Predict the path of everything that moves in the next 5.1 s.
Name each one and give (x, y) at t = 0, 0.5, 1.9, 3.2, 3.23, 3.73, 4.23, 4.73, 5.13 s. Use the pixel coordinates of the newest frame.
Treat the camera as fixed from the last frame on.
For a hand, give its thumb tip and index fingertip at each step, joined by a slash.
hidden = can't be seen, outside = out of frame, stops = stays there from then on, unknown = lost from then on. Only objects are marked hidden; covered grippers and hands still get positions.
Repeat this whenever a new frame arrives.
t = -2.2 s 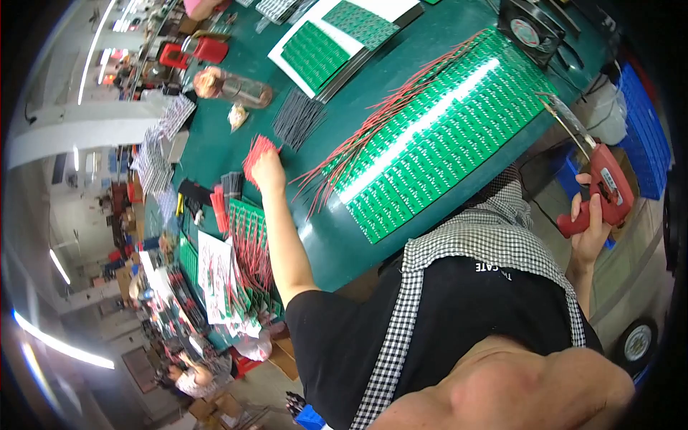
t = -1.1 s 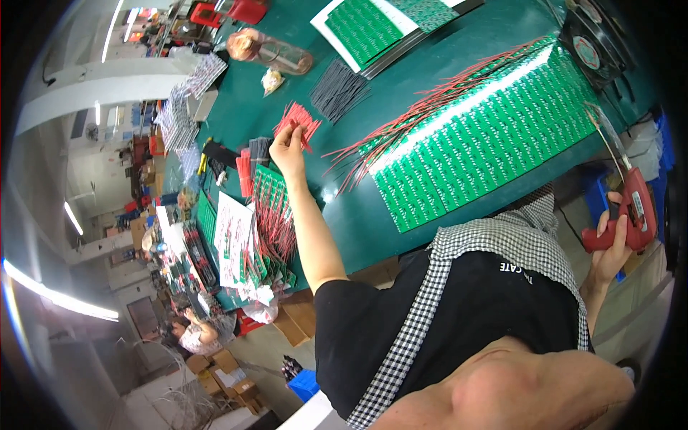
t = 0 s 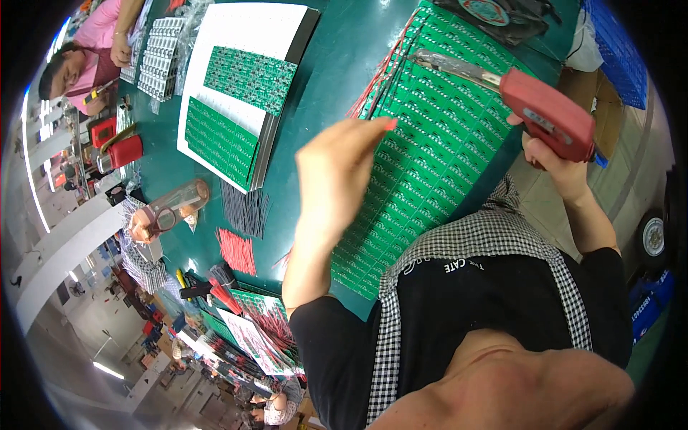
red soldering gun: (543, 111) (532, 110) (504, 147) (516, 138) (516, 138) (520, 135) (519, 136) (526, 121) (522, 122)
small bunch of red wires: (385, 126) (346, 126) (359, 137) (370, 126) (369, 125) (370, 125) (368, 125) (365, 130) (371, 120)
left hand: (371, 141)/(383, 123) (365, 123)/(363, 107) (378, 139)/(377, 119) (384, 126)/(387, 106) (383, 126)/(387, 106) (385, 126)/(387, 107) (382, 127)/(386, 107) (386, 122)/(383, 107) (389, 114)/(390, 96)
right hand: (529, 141)/(521, 107) (525, 142)/(510, 106) (489, 175)/(484, 123) (501, 174)/(493, 141) (500, 175)/(493, 140) (503, 172)/(491, 138) (502, 170)/(491, 136) (513, 153)/(499, 122) (509, 153)/(499, 120)

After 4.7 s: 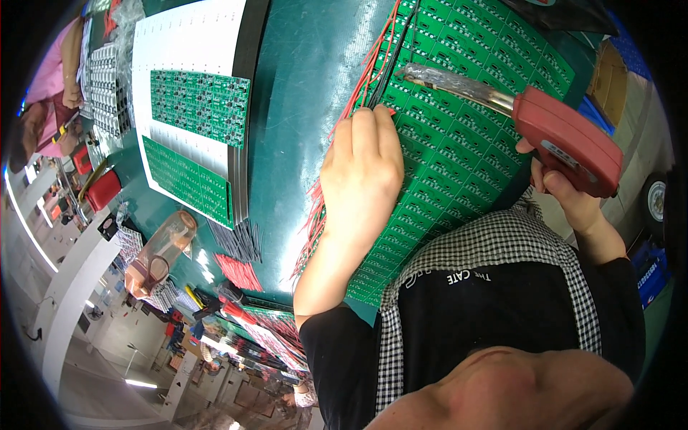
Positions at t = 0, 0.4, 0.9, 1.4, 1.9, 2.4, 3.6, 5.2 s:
red soldering gun: (564, 139) (558, 138) (554, 139) (551, 139) (566, 139) (571, 129) (580, 131) (563, 116)
small bunch of red wires: (355, 145) (362, 131) (364, 128) (363, 126) (363, 127) (367, 123) (359, 111) hidden
left hand: (381, 130)/(376, 112) (384, 119)/(384, 96) (383, 116)/(385, 94) (383, 119)/(387, 94) (383, 122)/(387, 93) (386, 108)/(392, 84) (391, 99)/(393, 78) unknown
right hand: (546, 180)/(529, 133) (540, 178)/(528, 130) (537, 179)/(526, 143) (530, 184)/(525, 142) (546, 181)/(531, 131) (551, 171)/(541, 120) (557, 169)/(544, 118) (546, 154)/(545, 108)

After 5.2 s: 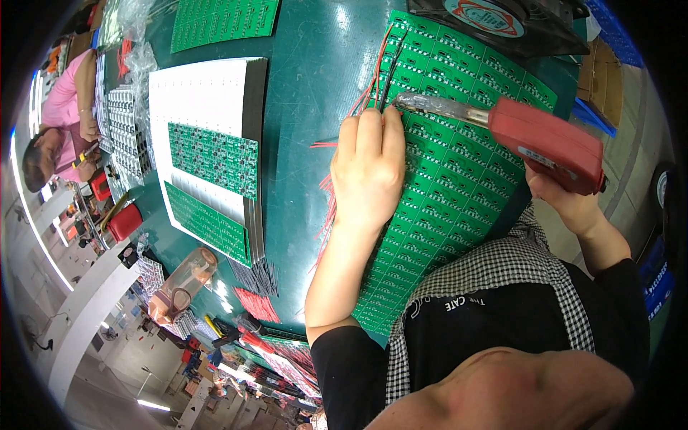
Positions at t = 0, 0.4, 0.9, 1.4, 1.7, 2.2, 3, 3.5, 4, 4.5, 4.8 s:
red soldering gun: (544, 143) (554, 139) (554, 126) (547, 129) (556, 126) (561, 111) (555, 117) (565, 112) (556, 106) (561, 106) (568, 108)
small bunch of red wires: hidden (353, 133) (359, 121) (358, 120) (358, 121) (356, 116) (359, 110) (361, 107) (360, 98) stops
right hand: (529, 184)/(526, 138) (540, 183)/(532, 125) (541, 164)/(529, 120) (535, 165)/(530, 126) (541, 169)/(534, 114) (545, 146)/(535, 108) (544, 152)/(532, 111) (552, 145)/(539, 104) (546, 139)/(540, 114) (551, 139)/(542, 93) (556, 137)/(546, 93)

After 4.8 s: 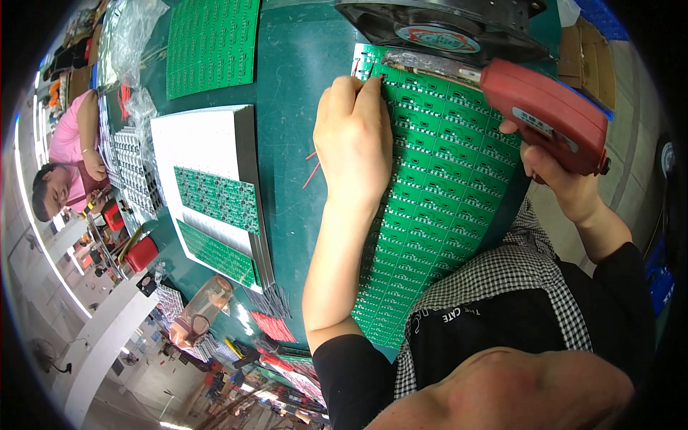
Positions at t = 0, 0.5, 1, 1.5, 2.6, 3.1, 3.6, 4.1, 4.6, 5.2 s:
red soldering gun: (543, 113) (535, 110) (531, 110) (564, 137) (608, 219) (614, 219) (611, 198) (574, 230) (563, 267) (567, 266)
small bunch of red wires: (338, 131) (338, 126) (334, 125) (330, 125) hidden hidden (277, 248) (263, 318) hidden hidden
right hand: (532, 147)/(518, 101) (518, 150)/(515, 109) (516, 156)/(513, 109) (543, 175)/(538, 123) (586, 242)/(595, 198) (592, 241)/(600, 199) (592, 218)/(596, 179) (551, 248)/(553, 215) (540, 281)/(546, 249) (544, 280)/(553, 247)

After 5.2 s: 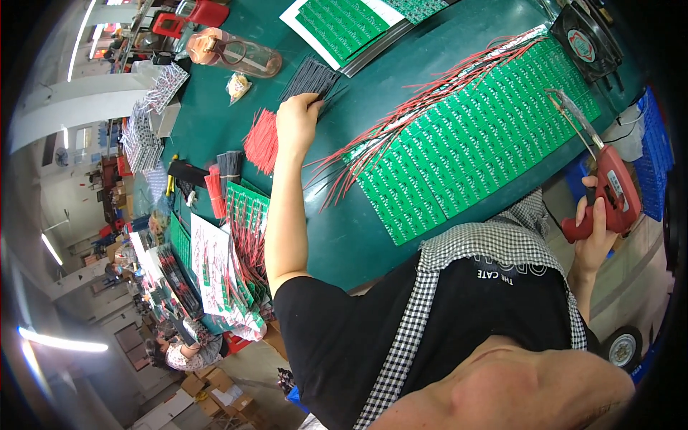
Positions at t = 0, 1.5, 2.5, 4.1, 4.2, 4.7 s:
red soldering gun: (617, 187) (527, 189) (507, 175) (468, 151) (468, 139) (431, 77)
small bunch of black wires: (313, 100) (471, 216) (456, 156) (348, 192) (346, 191) (375, 208)
left hand: (319, 102)/(315, 94) (485, 212)/(492, 215) (443, 120)/(451, 115) (361, 192)/(361, 181) (359, 188)/(358, 178) (395, 213)/(398, 201)
right hand: (600, 197)/(609, 173) (521, 204)/(523, 163) (473, 228)/(520, 146) (466, 182)/(454, 155) (467, 166)/(453, 147) (437, 79)/(408, 80)

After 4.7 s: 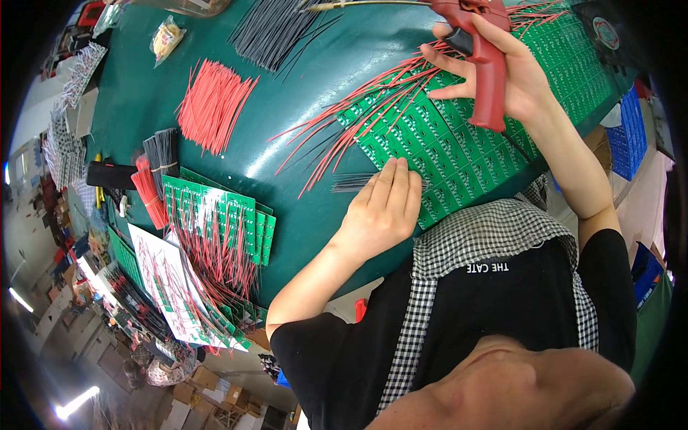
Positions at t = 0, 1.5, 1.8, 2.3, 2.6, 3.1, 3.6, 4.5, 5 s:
red soldering gun: (475, 16) (454, 13) (520, 115) (506, 155) (510, 162) (511, 152) (517, 149) (510, 150) (507, 151)
small bunch of black wires: (377, 183) (350, 173) (329, 155) (330, 161) (334, 163) (334, 157) (329, 159) (339, 147) (339, 146)
left hand: (404, 186)/(410, 171) (368, 168)/(369, 154) (346, 158)/(348, 137) (347, 160)/(352, 140) (349, 162)/(353, 141) (347, 157)/(349, 137) (346, 161)/(348, 141) (354, 147)/(359, 129) (356, 148)/(360, 128)
right hand: (485, 21)/(437, 13) (471, 35)/(421, 27) (516, 157)/(489, 115) (489, 197)/(477, 167) (488, 200)/(480, 172) (486, 192)/(472, 160) (498, 186)/(484, 153) (495, 183)/(486, 163) (492, 186)/(486, 164)

